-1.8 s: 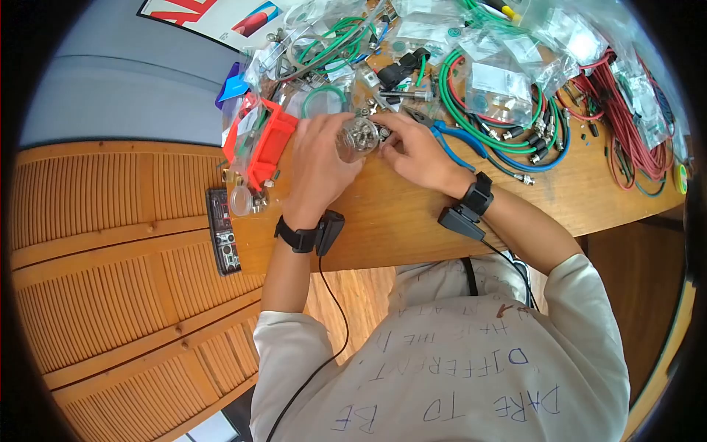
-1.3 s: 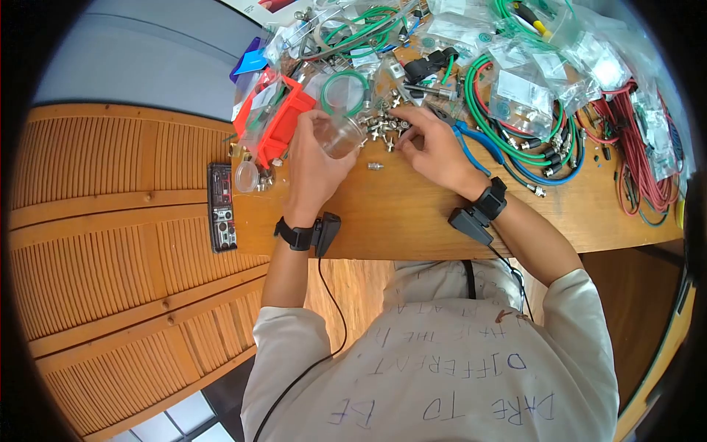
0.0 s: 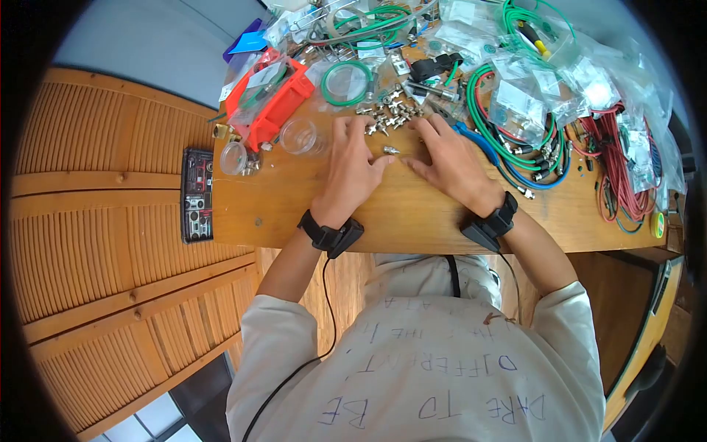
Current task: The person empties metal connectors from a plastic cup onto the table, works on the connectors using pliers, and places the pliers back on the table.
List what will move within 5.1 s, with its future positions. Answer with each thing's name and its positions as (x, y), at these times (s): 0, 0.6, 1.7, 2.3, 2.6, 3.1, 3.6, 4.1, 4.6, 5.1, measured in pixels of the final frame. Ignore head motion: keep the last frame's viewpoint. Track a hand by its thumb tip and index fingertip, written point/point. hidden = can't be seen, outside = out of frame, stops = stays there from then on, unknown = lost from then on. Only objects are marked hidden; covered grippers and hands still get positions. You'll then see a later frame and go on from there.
blue-handled pliers: (460, 128) (456, 131) (441, 120) (432, 137) (430, 146) (427, 138) (426, 143) (430, 141) stops
small metal connector: (390, 150) (398, 147) (382, 97) (367, 88) (372, 92) (389, 91) (404, 98) (403, 95) (398, 92) (406, 97)
left hand: (388, 157)/(372, 119) (407, 149)/(403, 144) (403, 105)/(410, 98) (387, 93)/(403, 91) (389, 99)/(404, 98) (378, 91)/(387, 91) (383, 94)/(388, 96) (387, 98)/(391, 95) (382, 96)/(386, 87) (388, 101)/(394, 100)
right hand: (410, 163)/(413, 128) (462, 153)/(469, 127) (447, 122)/(434, 116) (442, 135)/(414, 135) (442, 138)/(413, 138) (442, 139)/(414, 136) (440, 146)/(417, 141) (440, 142)/(422, 136) (441, 143)/(412, 136) (444, 143)/(412, 137)

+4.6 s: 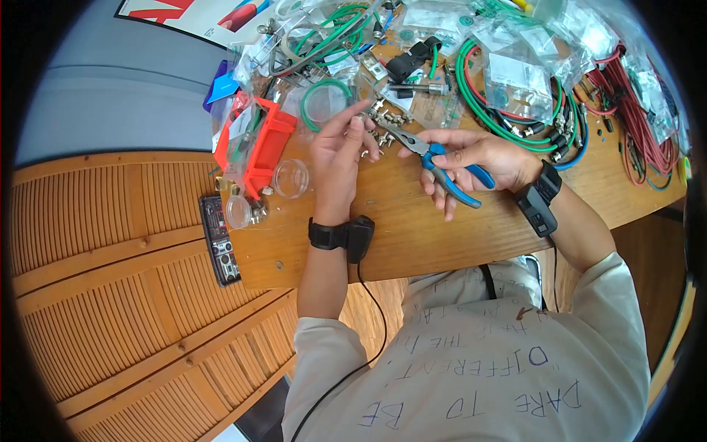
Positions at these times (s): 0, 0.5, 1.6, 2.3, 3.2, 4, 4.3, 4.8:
small metal connector: (366, 117) (374, 122) (307, 151) hidden hidden hidden hidden hidden
left hand: (358, 118)/(362, 103) (366, 122)/(374, 116) (320, 148)/(316, 143) (359, 163)/(349, 153) (368, 107)/(374, 96) (378, 114)/(384, 102) (362, 110)/(368, 92) (370, 112)/(379, 110)
right hand: (436, 155)/(403, 154) (438, 156)/(403, 156) (443, 158)/(405, 137) (436, 144)/(408, 147) (437, 163)/(412, 169) stops

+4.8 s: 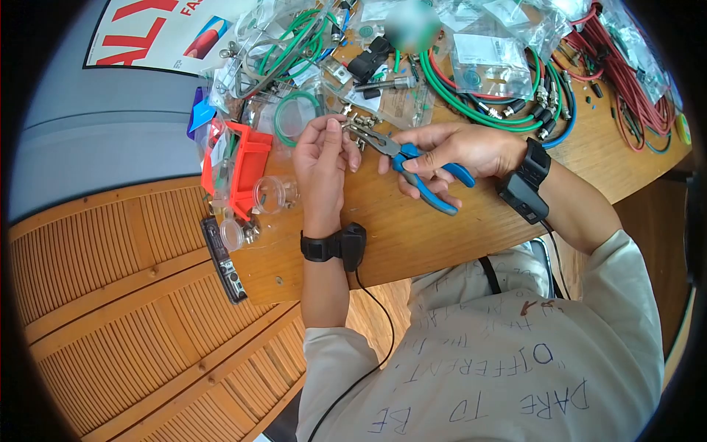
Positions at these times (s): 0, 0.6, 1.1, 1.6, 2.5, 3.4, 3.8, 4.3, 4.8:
small metal connector: (342, 125) (342, 128) (335, 126) (336, 127) (343, 125) (255, 196) hidden hidden hidden
small metal connector: hidden hidden hidden hidden hidden hidden (342, 161) (317, 149) (343, 116)
left hand: (332, 121)/(343, 117) (330, 124)/(348, 119) (320, 119)/(337, 106) (322, 119)/(338, 108) (331, 119)/(346, 108) (266, 183)/(261, 183) (346, 163)/(336, 160) (318, 154)/(313, 143) (335, 119)/(340, 110)

